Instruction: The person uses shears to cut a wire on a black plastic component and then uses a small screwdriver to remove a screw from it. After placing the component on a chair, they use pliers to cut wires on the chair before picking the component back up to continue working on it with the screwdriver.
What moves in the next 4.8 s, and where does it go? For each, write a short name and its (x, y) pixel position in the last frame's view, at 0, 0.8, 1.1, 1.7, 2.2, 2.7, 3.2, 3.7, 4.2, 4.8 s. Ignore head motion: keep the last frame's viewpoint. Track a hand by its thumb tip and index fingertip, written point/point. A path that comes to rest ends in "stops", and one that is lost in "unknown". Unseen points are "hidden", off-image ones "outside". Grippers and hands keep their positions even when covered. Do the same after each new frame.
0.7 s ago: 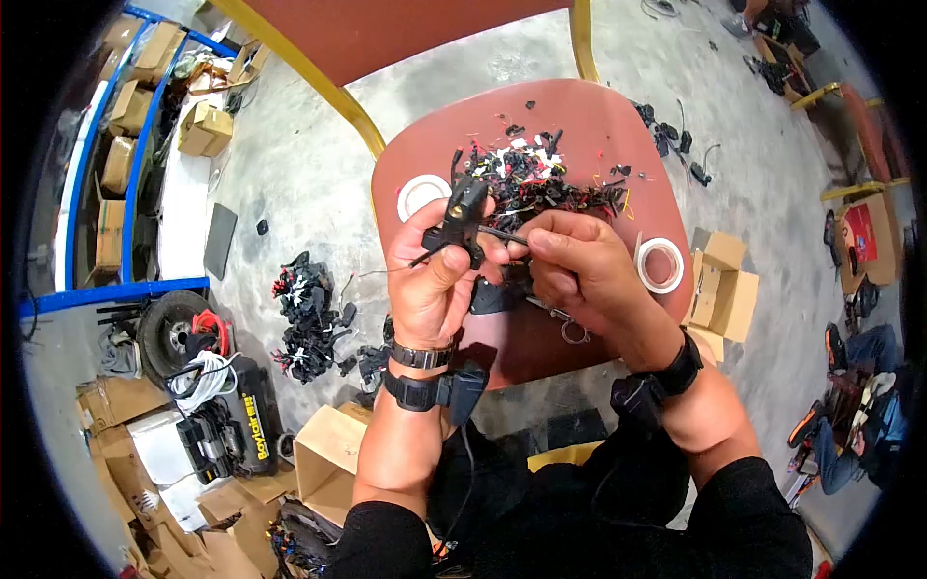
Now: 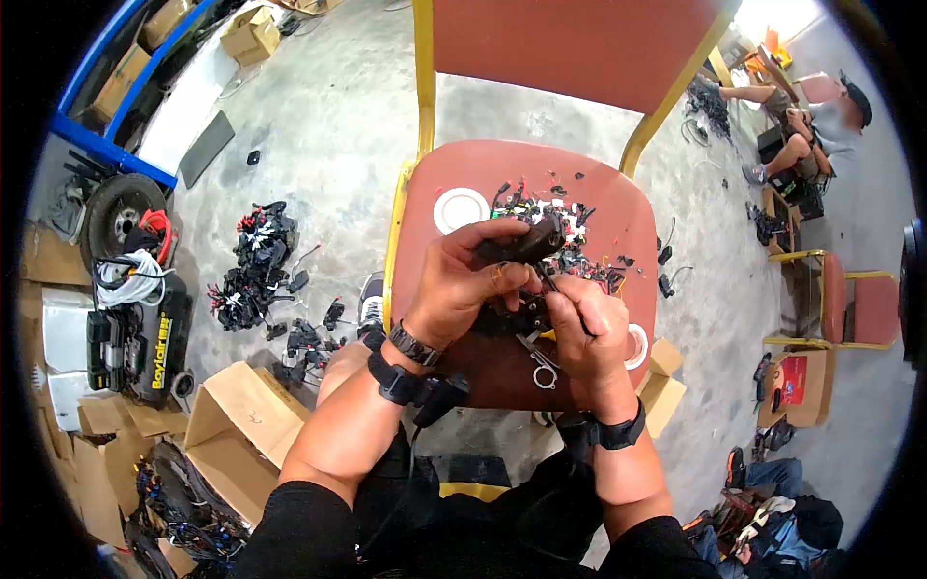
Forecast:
small black screwdriver: (549, 284) (554, 284) (551, 278) (546, 275) (554, 283) (551, 286) (603, 284) (559, 287) (548, 289) (550, 286)
left hand: (523, 273)/(526, 228) (533, 278)/(530, 236) (528, 267)/(525, 225) (510, 237)/(519, 233) (491, 229)/(511, 234) (479, 221)/(512, 231) (492, 227)/(509, 241) (507, 240)/(515, 236) (507, 246)/(517, 239) (517, 261)/(521, 236)
right hand: (552, 290)/(557, 286) (554, 292)/(555, 284) (555, 287)/(551, 279) (556, 291)/(553, 286) (559, 297)/(560, 286) (560, 301)/(558, 285) (599, 280)/(585, 285) (558, 303)/(556, 303) (548, 304)/(551, 303) (547, 306)/(547, 289)

